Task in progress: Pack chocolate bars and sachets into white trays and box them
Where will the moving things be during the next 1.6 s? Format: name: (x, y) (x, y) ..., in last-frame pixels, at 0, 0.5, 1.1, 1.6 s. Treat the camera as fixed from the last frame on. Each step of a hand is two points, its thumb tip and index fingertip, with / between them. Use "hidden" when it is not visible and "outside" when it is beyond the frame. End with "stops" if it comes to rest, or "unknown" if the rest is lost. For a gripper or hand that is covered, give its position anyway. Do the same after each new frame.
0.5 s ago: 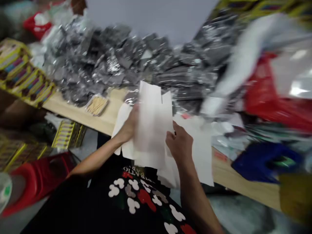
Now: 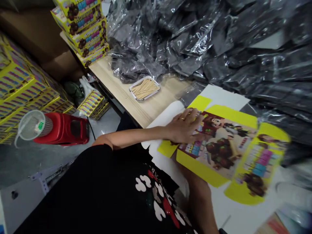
yellow printed carton with white interior: (222, 146) (241, 122) (222, 120) (267, 125)
left hand: (211, 141)/(202, 115) (192, 141)/(198, 115) (207, 118)/(213, 101) (253, 121)/(253, 72)

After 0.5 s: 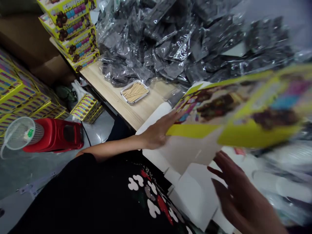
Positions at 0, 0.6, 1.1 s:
yellow printed carton with white interior: (219, 120) (203, 120) (238, 123)
left hand: (181, 141)/(184, 116) (191, 119)/(194, 103) (226, 120)/(223, 78)
right hand: (209, 177)/(214, 153) (250, 146)/(238, 154) unknown

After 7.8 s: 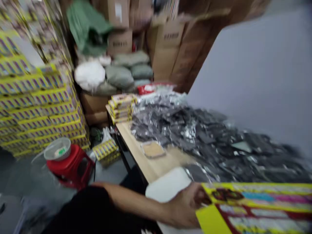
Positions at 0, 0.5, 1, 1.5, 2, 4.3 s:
yellow printed carton with white interior: (253, 208) (243, 207) (236, 206) (237, 218) (281, 230) (293, 203)

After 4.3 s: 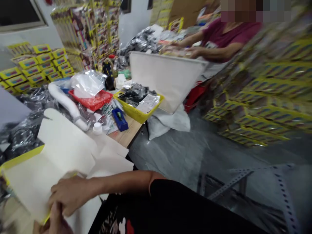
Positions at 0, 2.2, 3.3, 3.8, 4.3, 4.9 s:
yellow printed carton with white interior: (46, 169) (72, 177) stops
small white plastic cup: (97, 128) (97, 128) (105, 134) (108, 134) (110, 125) (94, 147)
small wooden stick: hidden hidden hidden hidden outside (83, 174)
right hand: (58, 208)/(56, 209) (100, 152)/(91, 146) (100, 138)/(102, 128) (104, 140)/(110, 130) (106, 130)/(110, 124) (93, 152)/(89, 145)

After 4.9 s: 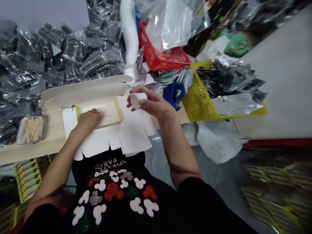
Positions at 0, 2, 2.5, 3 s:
small white plastic cup: (138, 99) (111, 110) stops
small wooden stick: (103, 116) (94, 113) stops
silver foil sachet: hidden hidden (231, 67) (206, 64)
left hand: (96, 117)/(97, 120) (77, 127)/(79, 120) (77, 127)/(79, 118) (78, 128)/(80, 120)
right hand: (136, 102)/(131, 94) (224, 71)/(221, 71) (235, 64)/(230, 69) (209, 69)/(211, 63)

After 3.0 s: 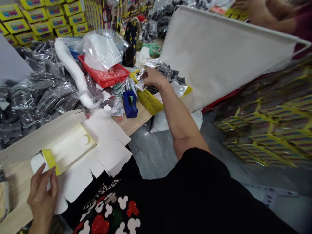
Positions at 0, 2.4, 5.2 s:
silver foil sachet: (141, 77) (73, 152) (73, 166)
left hand: (55, 176)/(54, 167) (73, 174)/(74, 171) outside
right hand: (145, 80)/(145, 75) (72, 142)/(73, 144) unknown

